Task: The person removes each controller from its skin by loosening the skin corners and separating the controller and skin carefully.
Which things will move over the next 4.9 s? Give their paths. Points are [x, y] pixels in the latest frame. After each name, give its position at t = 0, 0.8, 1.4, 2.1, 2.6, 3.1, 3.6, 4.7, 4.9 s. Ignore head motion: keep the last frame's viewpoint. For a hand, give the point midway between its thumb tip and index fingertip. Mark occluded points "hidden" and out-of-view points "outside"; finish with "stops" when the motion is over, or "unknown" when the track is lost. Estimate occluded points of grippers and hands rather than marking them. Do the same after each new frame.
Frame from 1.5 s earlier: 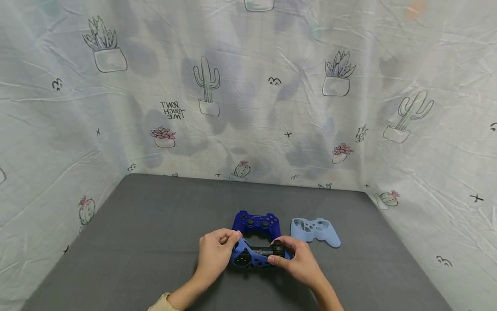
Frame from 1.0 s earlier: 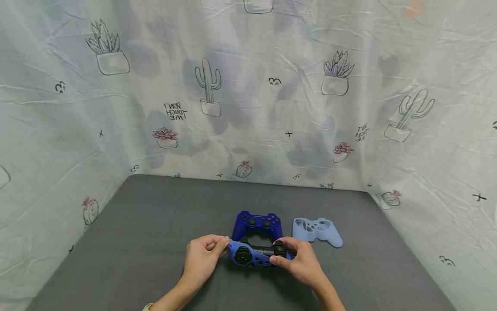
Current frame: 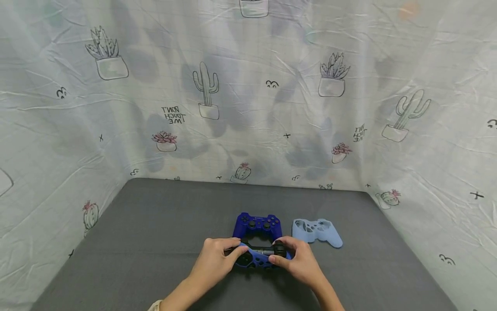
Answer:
left hand: [245, 249] [238, 250] [233, 256] [237, 250] [243, 246] [242, 247] [242, 243] [236, 251] [236, 250]

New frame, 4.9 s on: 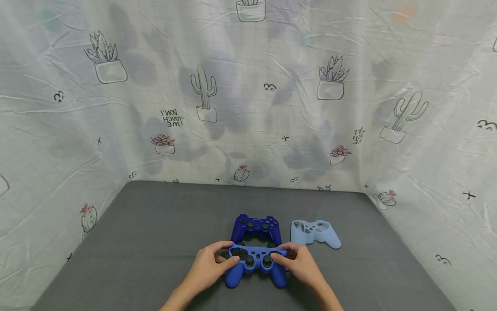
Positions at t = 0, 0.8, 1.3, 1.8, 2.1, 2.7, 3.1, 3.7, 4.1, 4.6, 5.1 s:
left hand: [234, 253] [235, 257] [234, 258] [234, 259] [234, 260] stops
right hand: [272, 254] [275, 260] [277, 264] stops

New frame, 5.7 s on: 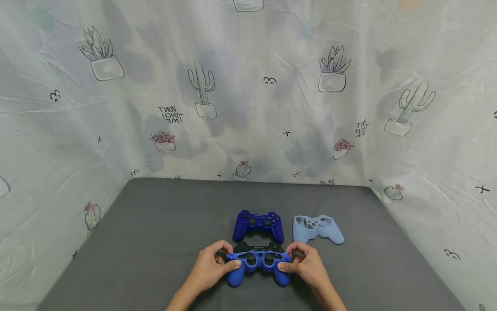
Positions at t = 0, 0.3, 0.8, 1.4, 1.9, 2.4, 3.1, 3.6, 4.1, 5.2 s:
left hand: [234, 262] [234, 260] [234, 260] [234, 259] [237, 257] [240, 255] [246, 256] [251, 257] stops
right hand: [281, 263] [281, 262] [280, 262] [280, 261] [279, 260] [270, 252] [266, 255] [265, 255] [265, 253] [268, 262]

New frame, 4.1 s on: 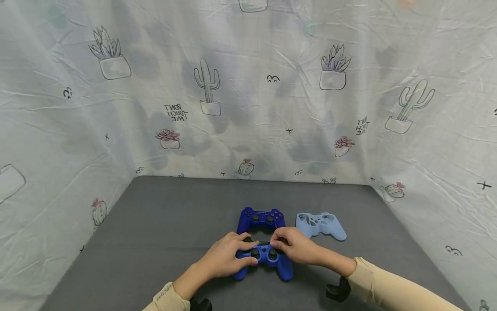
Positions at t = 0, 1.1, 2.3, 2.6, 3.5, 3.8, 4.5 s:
black game controller: [262, 247] [262, 246] [266, 245] [266, 245] [276, 259] stops
royal blue silicone controller skin: [263, 257] [263, 257] [265, 255] [264, 255] [276, 270] stops
left hand: [256, 254] [257, 250] [258, 250] [258, 250] [269, 267] [268, 262] [268, 260]
right hand: [269, 248] [272, 255] [273, 253] [272, 253] [279, 267] stops

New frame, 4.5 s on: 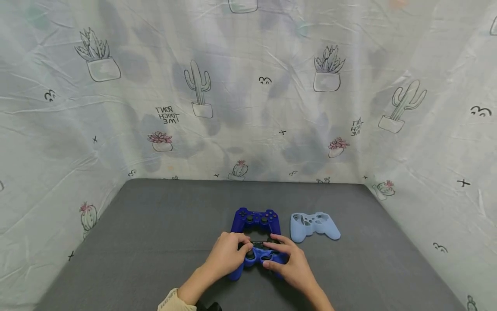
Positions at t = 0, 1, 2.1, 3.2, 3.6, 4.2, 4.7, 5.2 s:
left hand: [250, 248] [248, 251] [248, 258] [237, 258] [235, 259] stops
right hand: [260, 255] [260, 254] [261, 255] [260, 255] [261, 256] [261, 255] [261, 256] [277, 263]

